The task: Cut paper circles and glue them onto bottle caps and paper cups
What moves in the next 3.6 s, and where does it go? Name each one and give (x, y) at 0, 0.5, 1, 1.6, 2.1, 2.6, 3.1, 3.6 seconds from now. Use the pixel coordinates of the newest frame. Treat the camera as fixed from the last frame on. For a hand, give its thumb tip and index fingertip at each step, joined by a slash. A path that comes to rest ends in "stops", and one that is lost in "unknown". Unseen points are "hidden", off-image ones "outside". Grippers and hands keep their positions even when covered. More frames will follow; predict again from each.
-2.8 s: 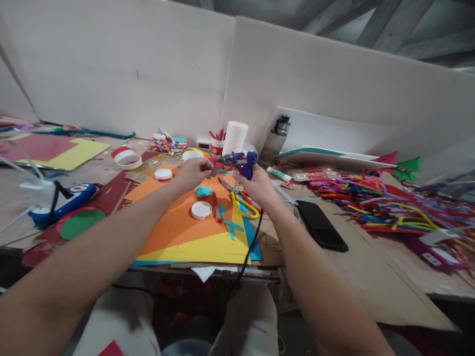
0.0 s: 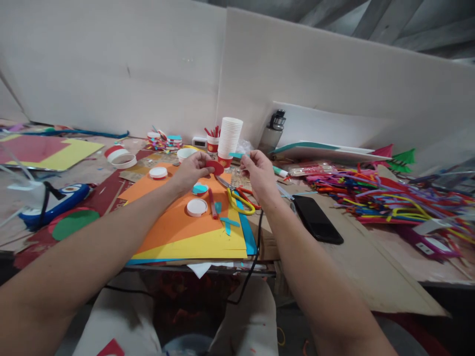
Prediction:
small teal paper strip: (236, 155) (235, 157) (234, 164) (232, 167) (231, 168) (230, 169) (229, 169) (226, 168)
red paper circle: (215, 168) (216, 165) (218, 174) (222, 177) (221, 178) (221, 179) (220, 179) (217, 179)
left hand: (217, 169)/(210, 162) (215, 166)/(210, 164) (223, 174)/(219, 167) (227, 178)/(222, 172) (227, 175)/(219, 173) stops
right hand: (242, 154)/(245, 160) (242, 156)/(246, 158) (238, 159)/(241, 161) (236, 163)/(238, 164) (235, 164)/(237, 165) (233, 165)/(235, 166) (231, 166)/(234, 166) (228, 166)/(230, 166)

